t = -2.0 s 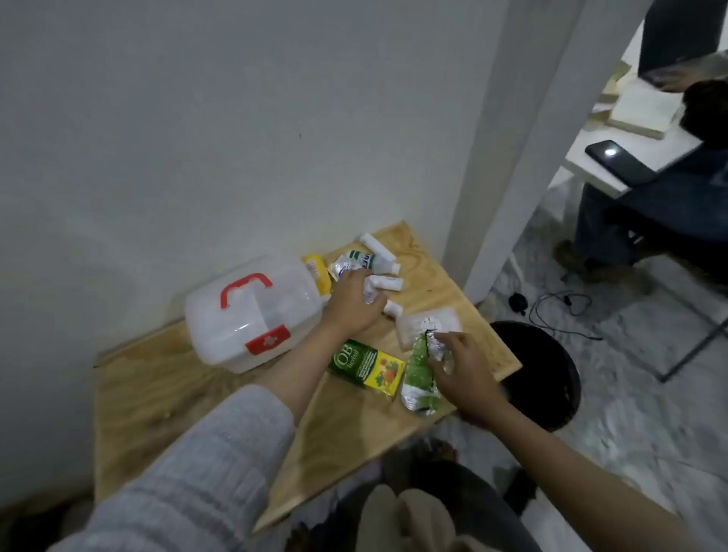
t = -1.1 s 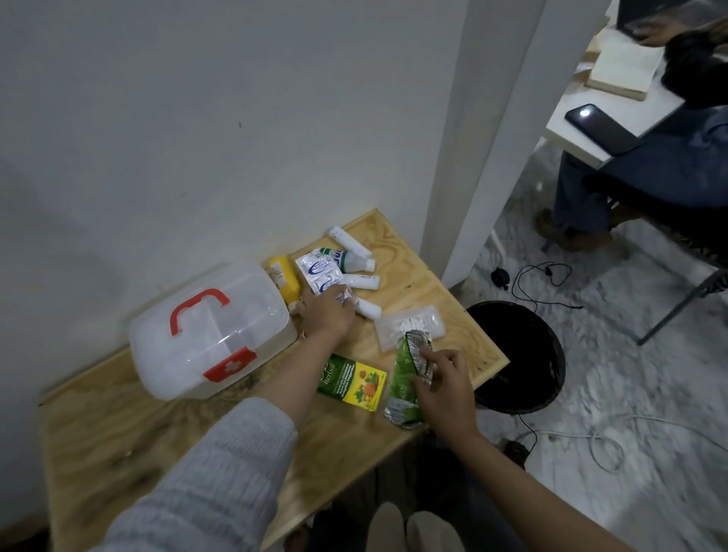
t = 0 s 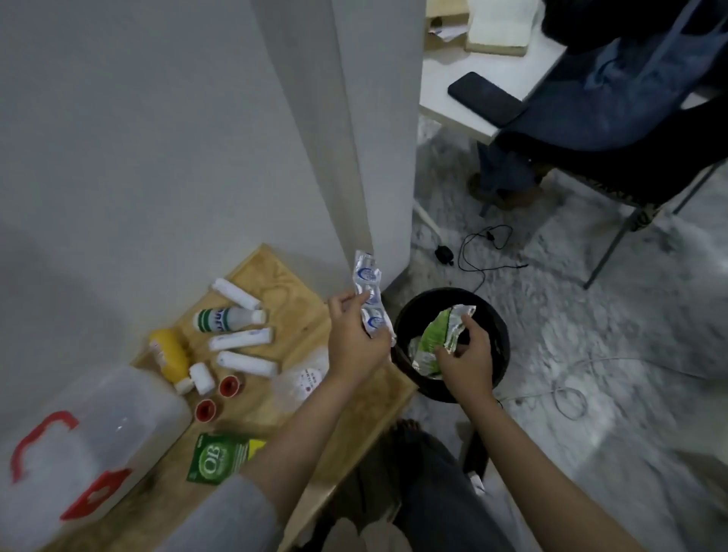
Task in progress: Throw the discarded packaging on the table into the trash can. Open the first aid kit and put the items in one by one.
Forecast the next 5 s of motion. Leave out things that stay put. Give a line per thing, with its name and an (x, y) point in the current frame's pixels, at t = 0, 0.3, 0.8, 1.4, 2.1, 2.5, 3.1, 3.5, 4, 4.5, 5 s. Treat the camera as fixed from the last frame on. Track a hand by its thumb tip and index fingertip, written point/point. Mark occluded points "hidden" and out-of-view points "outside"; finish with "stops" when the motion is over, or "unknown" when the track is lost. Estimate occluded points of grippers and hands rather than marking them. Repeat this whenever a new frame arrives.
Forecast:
green foil wrapper: (439, 339) (466, 339) hidden hidden hidden hidden hidden hidden hidden hidden hidden
silver and blue foil packaging: (370, 294) (442, 295) hidden hidden hidden hidden hidden hidden hidden hidden hidden
white first aid kit with red handle: (80, 458) (80, 458) (80, 458) (80, 458) (80, 458) (107, 426) (99, 441) (101, 443) (105, 428) (92, 452) (92, 452)
green and yellow medicine box: (225, 458) (225, 458) (225, 458) (225, 458) (225, 458) (225, 458) (225, 458) (225, 458) (225, 458) (225, 458) (240, 470)
left hand: (381, 324)/(369, 292) (455, 324)/(439, 311) (446, 327)/(430, 308) (177, 482)/(160, 454) (57, 543)/outside (82, 517)/(5, 527) (76, 510)/outside (85, 512)/outside (83, 515)/outside (78, 519)/outside (77, 522)/outside
right hand: (438, 345)/(462, 313) (456, 343)/(477, 323) (464, 354)/(478, 334) (229, 430)/(215, 398) (121, 481)/(96, 483) (132, 463)/(114, 460) (120, 469)/(97, 471) (34, 447)/(11, 450) (14, 392)/outside (203, 481)/(190, 459) (269, 499)/(254, 486)

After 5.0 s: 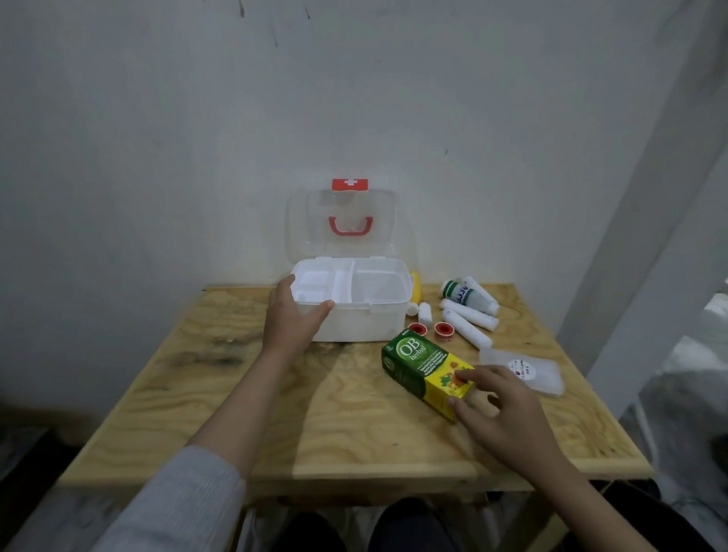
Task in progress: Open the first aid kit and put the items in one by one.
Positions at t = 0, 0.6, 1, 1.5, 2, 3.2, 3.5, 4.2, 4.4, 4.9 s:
green and yellow medicine box: (430, 372) (396, 258) (371, 285) (362, 294) stops
clear plastic packet with round label: (522, 371) (522, 371) (522, 371) (522, 371) (522, 371) (451, 297) (386, 268) (361, 284) stops
left hand: (331, 299)/(291, 274) (336, 287)/(294, 260) (331, 287)/(306, 265) (329, 290)/(315, 279) stops
right hand: (450, 403)/(452, 376) (414, 256)/(415, 241) (381, 281)/(376, 271) (373, 298)/(366, 292) (378, 282)/(377, 264) (469, 320)/(471, 296) (395, 275)/(399, 253) (358, 297)/(363, 275) (362, 300)/(359, 281) (358, 290)/(361, 287)

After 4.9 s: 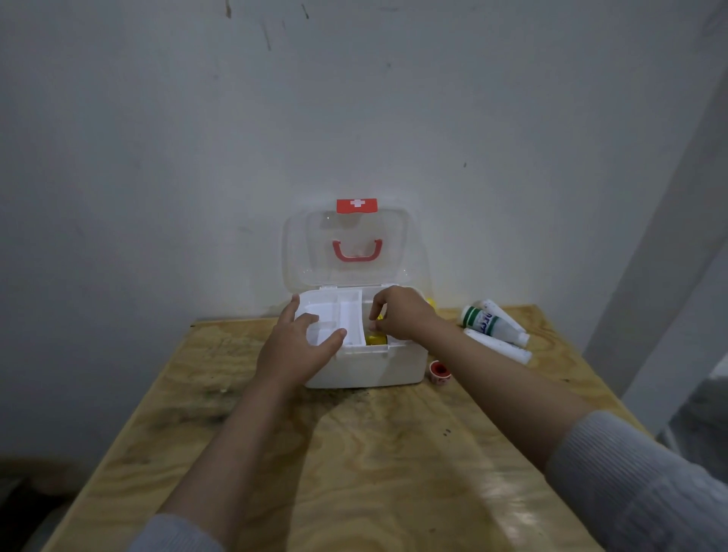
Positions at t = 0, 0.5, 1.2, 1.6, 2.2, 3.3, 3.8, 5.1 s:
white bottle with green label: (494, 326) (494, 326) (494, 326) (499, 325) (498, 291) (375, 327) stops
long white gauze roll: (499, 369) (499, 369) (499, 369) (499, 369) (499, 369) (499, 369) (489, 363) (413, 317)
long white gauze roll: (499, 346) (499, 346) (499, 346) (499, 346) (499, 346) (499, 346) (494, 343) (403, 319)
right hand: (371, 326)/(374, 321) (376, 330)/(372, 323) (524, 320)/(518, 311) (519, 342)/(520, 334) (522, 295)/(524, 287) (464, 333)/(459, 321) (509, 387)/(505, 366) (412, 301)/(406, 300)

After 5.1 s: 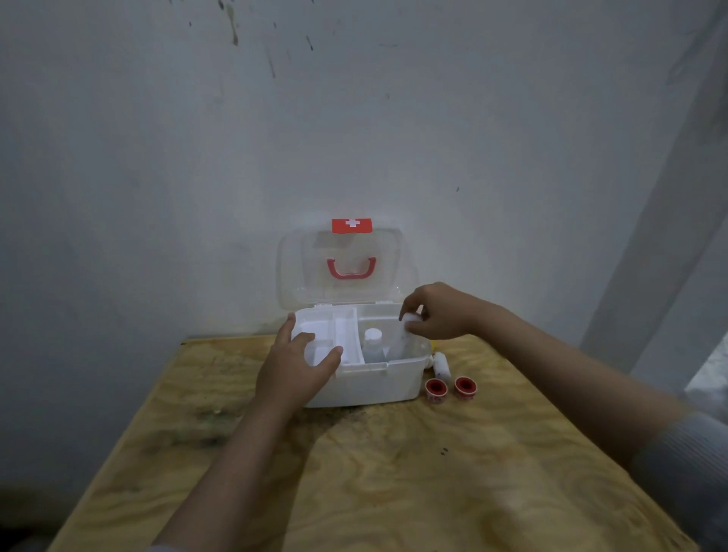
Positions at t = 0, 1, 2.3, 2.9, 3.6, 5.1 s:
long white gauze roll: (399, 337) (397, 330) (386, 322) stops
yellow bottle with white cap: (431, 337) (431, 337) (431, 337) (431, 337) (428, 329) (428, 297)
right hand: (409, 320)/(402, 319) (403, 332)/(386, 309) (444, 331)/(443, 323) (427, 357)/(429, 352) (428, 341)/(425, 339) (448, 285)/(449, 264)

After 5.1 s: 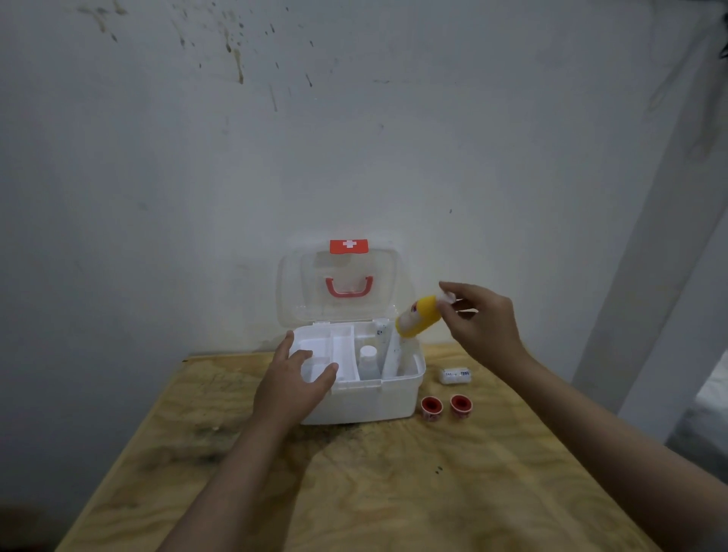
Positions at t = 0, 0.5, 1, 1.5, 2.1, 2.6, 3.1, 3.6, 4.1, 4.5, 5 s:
long white gauze roll: (489, 354) (489, 354) (489, 354) (489, 354) (489, 354) (489, 354) (489, 354) (489, 354) (488, 351) (406, 313) (335, 348)
yellow bottle with white cap: (421, 315) (402, 364) stops
red and white tape roll: (431, 407) (431, 407) (431, 407) (428, 408) (429, 325) (304, 340) (300, 348) stops
red and white tape roll: (461, 406) (461, 406) (460, 404) (450, 407) (455, 328) (323, 333) (319, 341) stops
left hand: (336, 362)/(311, 347) (335, 362)/(311, 347) (335, 362)/(311, 347) (335, 362)/(311, 348) (336, 360)/(301, 331) (330, 365)/(298, 329) (330, 370)/(300, 334) (331, 370)/(302, 333) (330, 368)/(296, 332) (329, 371)/(304, 334) (331, 374)/(298, 331)
right hand: (440, 303)/(441, 284) (399, 352)/(400, 344) (459, 408)/(461, 405) (430, 414)/(424, 401) (431, 333)/(431, 326) (305, 343)/(304, 334) (342, 326)/(333, 318) (506, 368)/(509, 361) (499, 364)/(503, 365) (422, 334)/(424, 323) (331, 352)/(337, 344)

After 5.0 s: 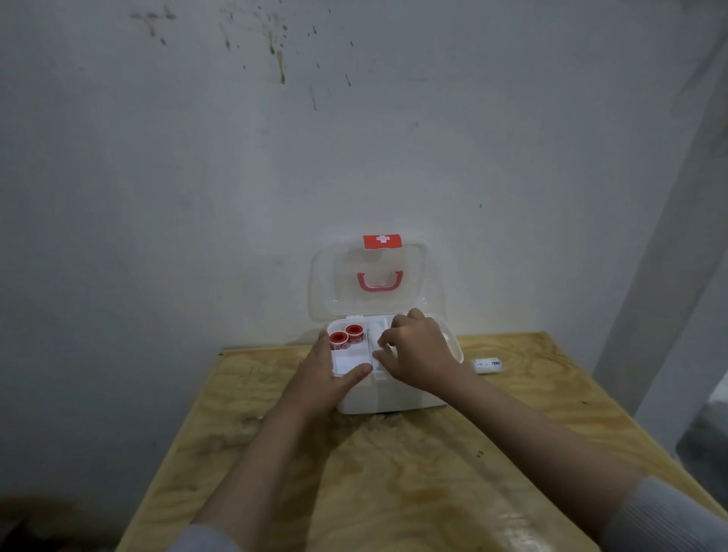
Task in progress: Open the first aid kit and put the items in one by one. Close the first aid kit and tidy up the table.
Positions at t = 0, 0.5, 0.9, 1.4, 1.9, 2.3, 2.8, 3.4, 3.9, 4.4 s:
white first aid kit with red handle: (384, 348) (384, 348) (384, 348) (384, 348) (384, 348) (389, 347) (387, 358) (394, 362) (390, 362) (385, 340)
short white bandage roll: (487, 365) (487, 365) (483, 354) (368, 339) (350, 359) (350, 359) (350, 359) hidden hidden hidden
left hand: (373, 363)/(337, 323) (375, 364)/(337, 326) (375, 363)/(335, 326) (378, 364)/(338, 326) (376, 363)/(346, 328) (377, 363)/(339, 325) (370, 376)/(305, 332) (404, 382)/(377, 330) (387, 378)/(371, 338) (381, 348)/(370, 311)
right hand: (373, 342)/(377, 335) (487, 356)/(482, 345) (491, 356)/(487, 353) (374, 332)/(368, 322) (371, 297)/(368, 283) (389, 255)/(382, 231) (413, 339)/(405, 320) (411, 377)/(408, 331) (411, 377)/(411, 338) (409, 351)/(399, 312)

